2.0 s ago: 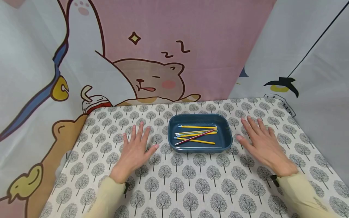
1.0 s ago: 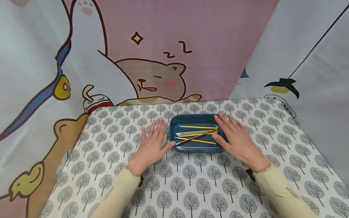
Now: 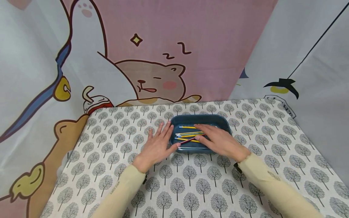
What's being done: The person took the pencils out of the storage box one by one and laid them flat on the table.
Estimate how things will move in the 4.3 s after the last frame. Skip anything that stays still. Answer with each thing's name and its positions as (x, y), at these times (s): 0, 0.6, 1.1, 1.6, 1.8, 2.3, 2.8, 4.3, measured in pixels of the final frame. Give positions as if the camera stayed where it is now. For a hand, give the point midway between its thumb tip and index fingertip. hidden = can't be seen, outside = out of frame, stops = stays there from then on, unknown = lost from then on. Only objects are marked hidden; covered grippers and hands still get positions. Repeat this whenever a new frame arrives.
red pencil: (193, 139) (190, 140) (187, 141) (186, 142) (185, 142) (188, 145) (188, 142) (191, 137)
right hand: (199, 132) (195, 141) (193, 145) (192, 148) (193, 148) (193, 147) (193, 144) (194, 138)

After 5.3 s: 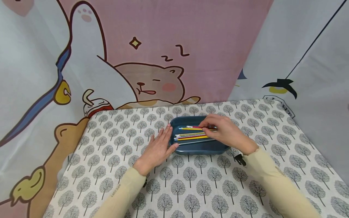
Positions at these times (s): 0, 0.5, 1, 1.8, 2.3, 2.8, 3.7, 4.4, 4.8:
red pencil: (204, 128) (220, 127) (239, 128) (248, 133) (248, 132) (247, 133) (245, 132) (252, 133) (252, 133)
right hand: (206, 129) (223, 128) (241, 130) (250, 133) (249, 133) (247, 132) (247, 133) (246, 127) (238, 124)

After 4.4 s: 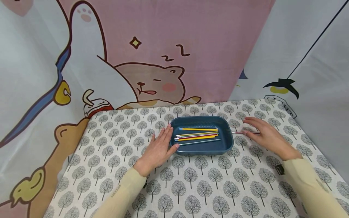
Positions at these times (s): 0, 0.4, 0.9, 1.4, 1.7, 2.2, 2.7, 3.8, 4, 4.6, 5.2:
teal pencil: (200, 142) (200, 142) (200, 142) (200, 142) (200, 142) (200, 142) (188, 145) (190, 147) (190, 146) (190, 142) (190, 140)
right hand: (248, 127) (239, 125) (222, 126) (206, 130) (198, 135) (191, 140) (190, 144) (194, 147) (194, 146) (193, 143) (194, 141)

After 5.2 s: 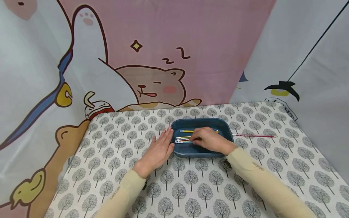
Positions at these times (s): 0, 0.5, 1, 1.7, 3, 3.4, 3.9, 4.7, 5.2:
teal pencil: (190, 142) (194, 138) (206, 132) (224, 129) (248, 137) (247, 138) stops
right hand: (195, 143) (199, 139) (208, 134) (230, 130) (252, 137) (251, 139) stops

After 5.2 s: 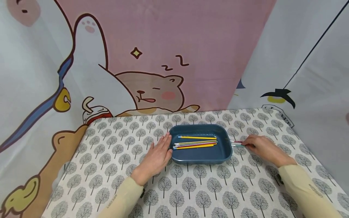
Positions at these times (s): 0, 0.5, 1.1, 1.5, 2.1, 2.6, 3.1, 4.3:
teal pencil: (245, 146) (246, 146) (256, 147) stops
right hand: (249, 147) (249, 147) (252, 140) (247, 135) (226, 133) (207, 136) (195, 138) (187, 144)

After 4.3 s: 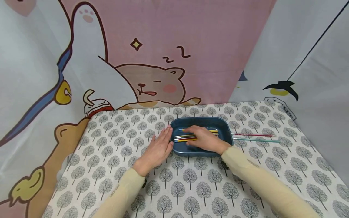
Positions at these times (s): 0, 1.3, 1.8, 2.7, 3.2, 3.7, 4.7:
yellow pencil: (190, 140) (185, 143) (185, 144) (193, 150) (189, 150) (187, 146) (187, 145)
right hand: (188, 138) (187, 142) (187, 144) (189, 146) (190, 150) (188, 147) (188, 146)

